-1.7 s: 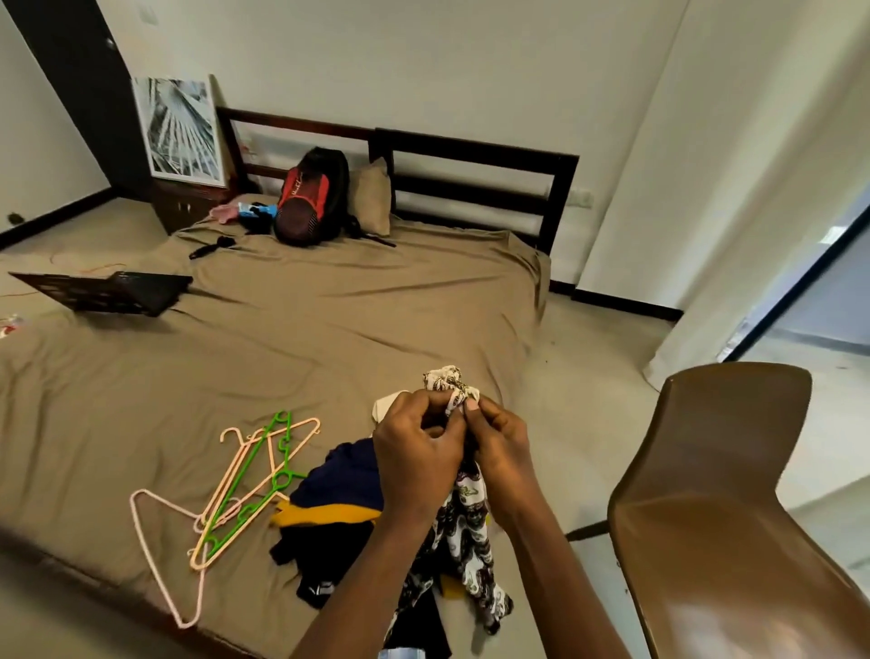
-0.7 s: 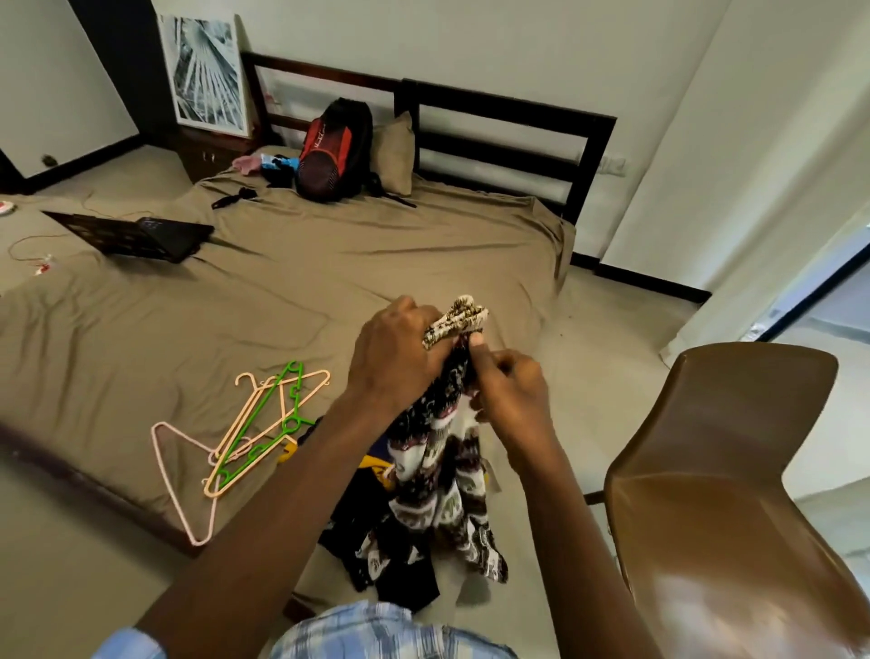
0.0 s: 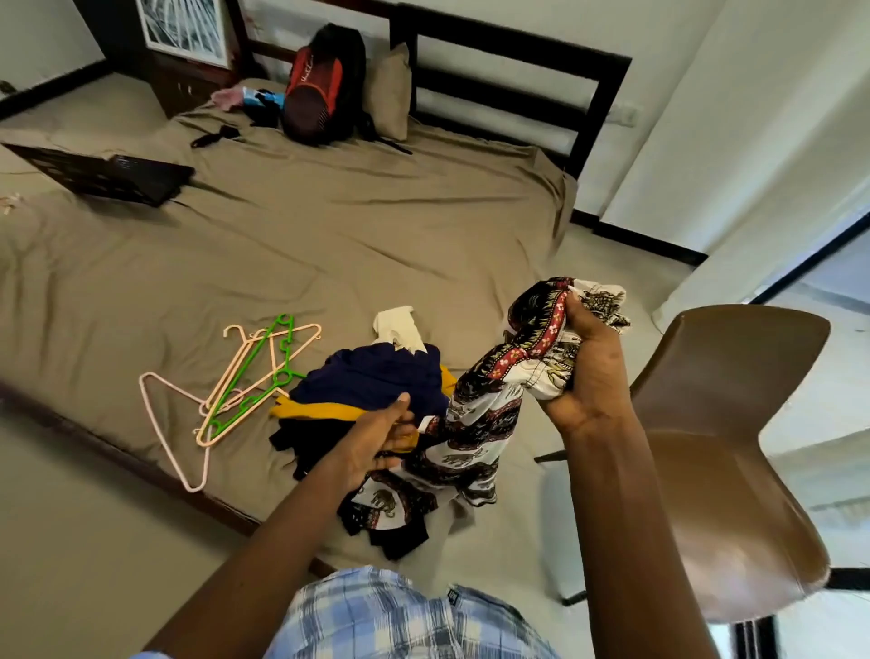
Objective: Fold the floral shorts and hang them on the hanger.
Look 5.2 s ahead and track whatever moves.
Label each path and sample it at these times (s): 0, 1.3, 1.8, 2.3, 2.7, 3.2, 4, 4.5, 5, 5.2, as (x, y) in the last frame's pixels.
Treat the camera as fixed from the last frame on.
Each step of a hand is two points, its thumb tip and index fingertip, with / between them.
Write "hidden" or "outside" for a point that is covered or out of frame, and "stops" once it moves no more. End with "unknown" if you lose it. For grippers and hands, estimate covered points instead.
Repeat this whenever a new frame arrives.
elephant-print floral shorts: (483, 408) (356, 337) (88, 226) (206, 301) (307, 433) (292, 451) (279, 447) (273, 446) (278, 447) (278, 440)
left hand: (411, 395)/(417, 418) (200, 273)/(207, 259) outside (92, 365)/(89, 357) (299, 507)/(296, 509) (317, 520)/(314, 531) (254, 485)/(248, 497) (246, 499)/(256, 504) (250, 498)/(267, 510) (255, 493)/(264, 501)

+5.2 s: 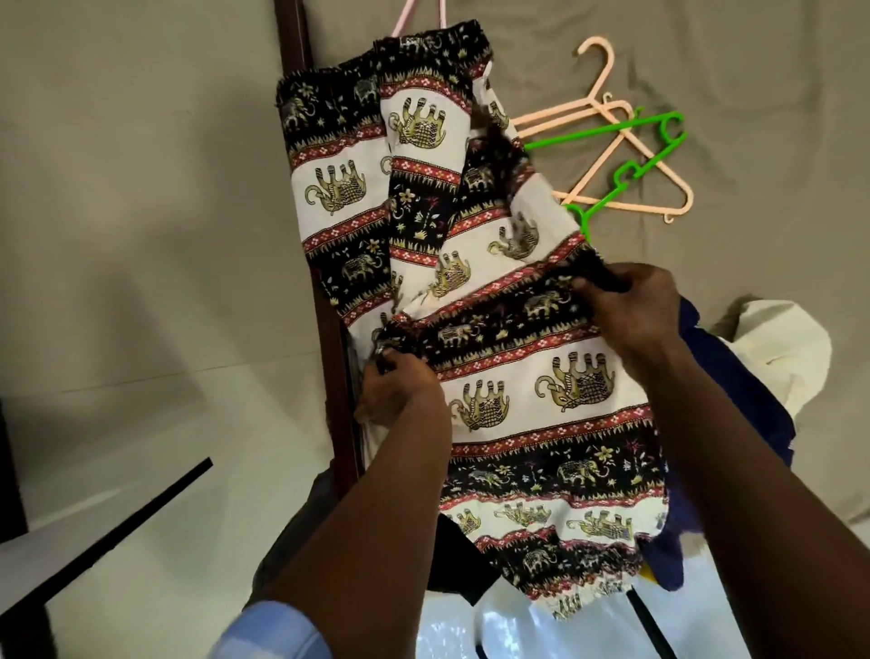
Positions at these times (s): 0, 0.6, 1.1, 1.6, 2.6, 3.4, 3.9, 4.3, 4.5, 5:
elephant-print floral shorts: (476, 326) (507, 363) hidden hidden hidden outside (633, 427) (619, 419) (608, 428) (608, 428)
peach plastic hanger: (574, 149) (574, 149) (574, 149) (574, 149) (574, 149) (574, 149) (574, 149) (574, 149) (574, 149) (522, 195)
left hand: (382, 349)/(382, 359) (427, 371)/(426, 385) unknown
right hand: (574, 282)/(581, 275) (627, 304)/(630, 310) unknown

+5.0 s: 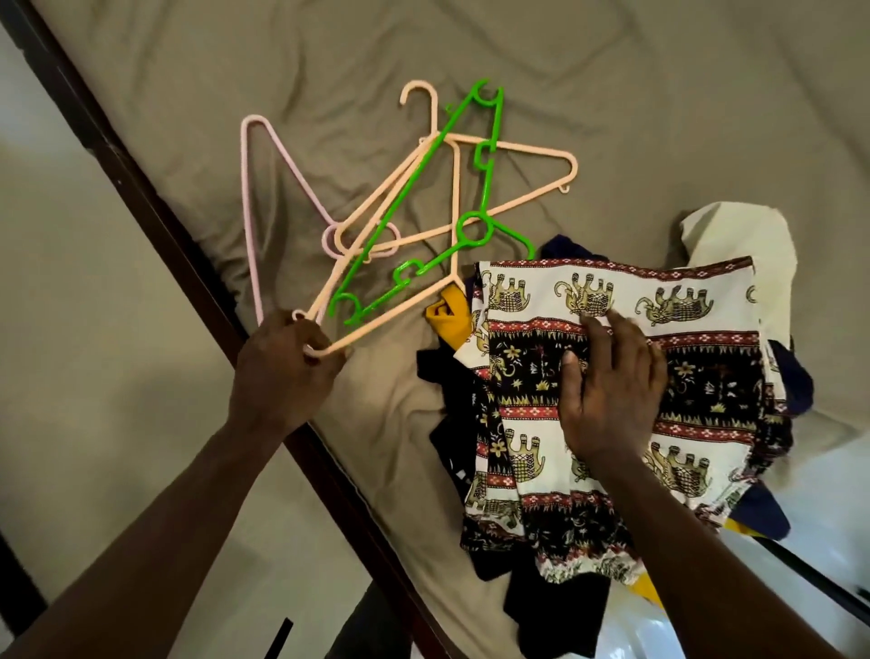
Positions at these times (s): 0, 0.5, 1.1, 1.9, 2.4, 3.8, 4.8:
elephant-print floral shorts: (618, 408) (618, 408) (618, 408) (618, 408) (618, 408) (596, 419) (591, 410)
green plastic hanger: (442, 217) (442, 217) (438, 196) (478, 230) (640, 507) (584, 521) (620, 545)
peach plastic hanger: (405, 255) (410, 245) (385, 254) (376, 248) stops
left hand: (340, 354)/(325, 347) (360, 319)/(342, 311) (281, 345)/(278, 333) (403, 351)/(372, 291) (538, 585)/(507, 555) (513, 654)/(505, 632) (527, 586)/(505, 562)
right hand: (575, 351)/(595, 318) (561, 286)/(585, 262) (441, 260)/(433, 233) (413, 311)/(402, 301) outside/(686, 649) (627, 578)/(636, 568) (612, 565)/(618, 565)

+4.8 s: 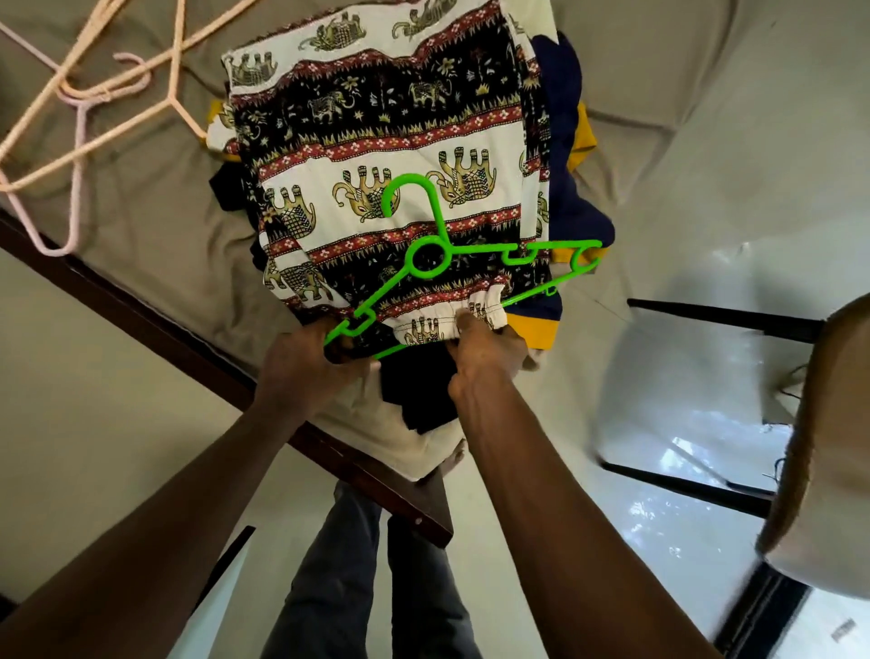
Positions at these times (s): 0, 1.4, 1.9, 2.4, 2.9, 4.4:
elephant-print floral shorts: (387, 170) (382, 150) (371, 143) outside hidden hidden
green plastic hanger: (449, 285) (358, 17) outside hidden hidden hidden
left hand: (379, 358)/(351, 344) (226, 101)/(235, 127) outside outside unknown
right hand: (452, 310)/(469, 317) (406, 161)/(515, 123) (480, 112)/(525, 91) outside unknown

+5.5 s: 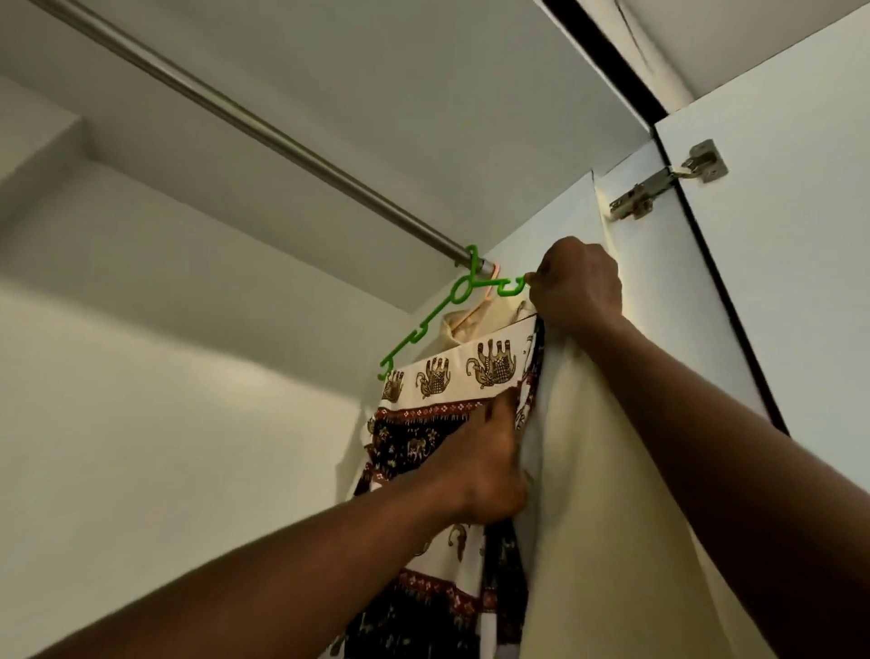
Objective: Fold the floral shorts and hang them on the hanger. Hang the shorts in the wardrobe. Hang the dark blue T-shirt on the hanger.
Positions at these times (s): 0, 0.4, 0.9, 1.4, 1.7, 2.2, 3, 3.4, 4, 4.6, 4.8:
elephant-print floral shorts: (435, 476) (412, 546) (379, 575) (379, 575) hidden hidden hidden hidden hidden hidden hidden
green plastic hanger: (455, 312) (455, 316) (396, 269) hidden hidden hidden hidden hidden hidden hidden hidden
left hand: (518, 497)/(518, 387) (485, 609)/(503, 481) outside/(468, 626) unknown
right hand: (530, 276)/(546, 272) (528, 338)/(556, 275) outside/(674, 570) unknown

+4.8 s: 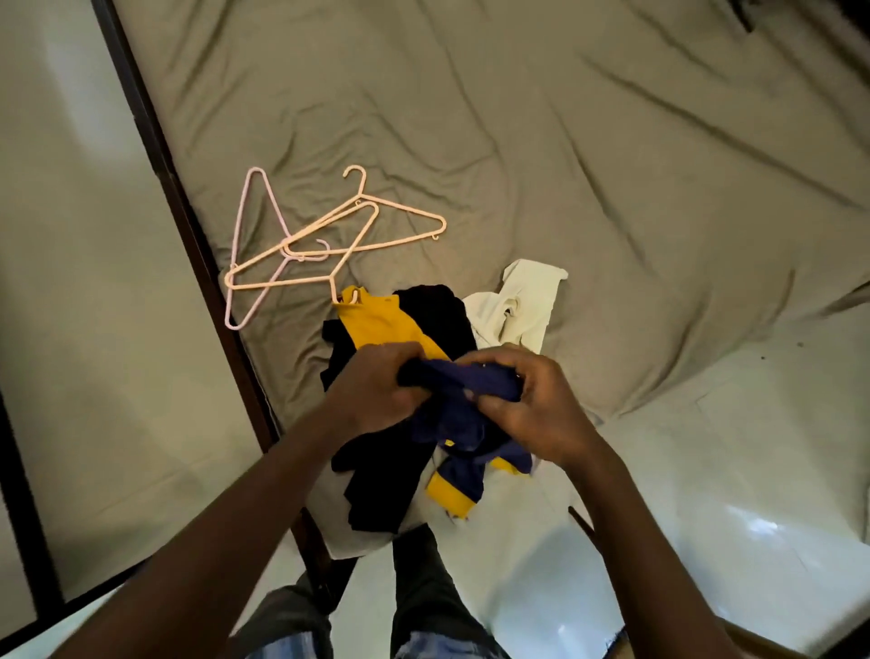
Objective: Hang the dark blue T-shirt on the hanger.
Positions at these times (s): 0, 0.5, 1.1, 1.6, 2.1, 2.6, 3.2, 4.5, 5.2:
dark blue T-shirt: (462, 401) (356, 422) (325, 470) (294, 500) (373, 534) (391, 453) (384, 461) (268, 508) (216, 530)
left hand: (429, 385)/(421, 375) (204, 391)/(214, 370) (74, 473)/(150, 411) (103, 441)/(129, 415) (150, 642)/(259, 538) (141, 358)/(166, 336) (208, 441)/(221, 413) (125, 464)/(173, 433) (157, 316)/(138, 334)
right hand: (477, 397)/(461, 364) (533, 476)/(507, 410) (534, 503)/(490, 483) (558, 498)/(502, 499) (723, 498)/(651, 512) (611, 545)/(588, 487) (669, 438)/(663, 388) (336, 450)/(286, 414) (113, 467)/(160, 437)

